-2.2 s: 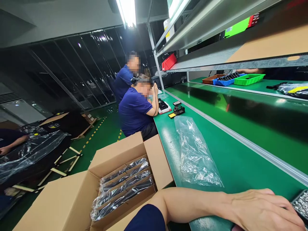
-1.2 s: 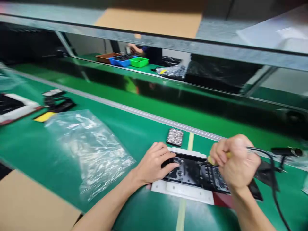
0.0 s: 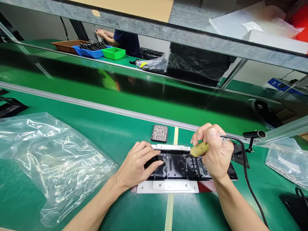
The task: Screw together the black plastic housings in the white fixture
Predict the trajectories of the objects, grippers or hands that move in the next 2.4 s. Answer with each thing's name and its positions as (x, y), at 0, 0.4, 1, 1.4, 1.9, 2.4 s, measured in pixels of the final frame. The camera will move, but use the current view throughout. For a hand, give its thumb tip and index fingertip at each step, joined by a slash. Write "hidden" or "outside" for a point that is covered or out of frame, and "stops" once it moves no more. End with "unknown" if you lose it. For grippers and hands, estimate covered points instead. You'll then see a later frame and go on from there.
yellow-handled corded tool: (205, 147) (202, 148) (218, 149) (234, 148) (234, 147) (205, 150)
left hand: (161, 161)/(161, 154) (159, 161)/(160, 154) (171, 162)/(169, 156) (182, 162)/(177, 156) (183, 161)/(179, 156) (161, 162)/(163, 155)
right hand: (209, 128)/(204, 143) (205, 128)/(204, 143) (232, 125)/(230, 143) (249, 123)/(249, 141) (253, 120)/(249, 140) (213, 128)/(215, 145)

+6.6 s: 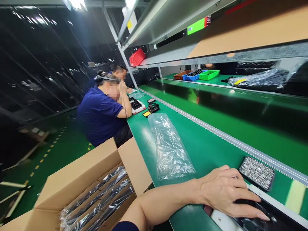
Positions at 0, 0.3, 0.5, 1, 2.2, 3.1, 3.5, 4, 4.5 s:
left hand: (267, 220)/(255, 198) (244, 210)/(242, 200) (231, 205)/(236, 199) (227, 204)/(234, 198) (223, 202)/(232, 195) (224, 202)/(233, 196) (222, 201)/(232, 195) stops

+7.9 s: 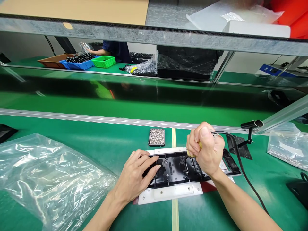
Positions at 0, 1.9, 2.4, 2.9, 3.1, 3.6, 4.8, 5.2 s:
yellow-handled corded tool: (198, 147) hidden hidden (184, 146) (194, 146) (198, 146) (203, 146) (204, 146)

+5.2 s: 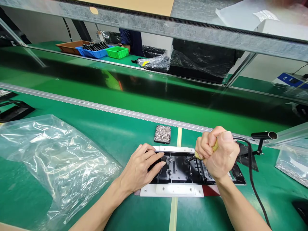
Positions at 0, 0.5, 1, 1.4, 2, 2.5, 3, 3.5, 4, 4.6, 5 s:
right hand: (224, 127)/(214, 147) (222, 130)/(214, 149) (222, 129)/(216, 148) (221, 128)/(216, 147) (222, 127)/(216, 147) (224, 128)/(215, 148) (221, 129)/(214, 148) (219, 131)/(210, 149) stops

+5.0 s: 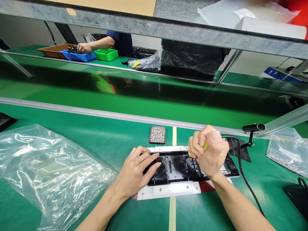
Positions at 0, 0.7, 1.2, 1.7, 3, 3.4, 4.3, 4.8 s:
right hand: (211, 127)/(205, 146) (211, 128)/(205, 146) (212, 128)/(206, 145) (216, 128)/(208, 145) stops

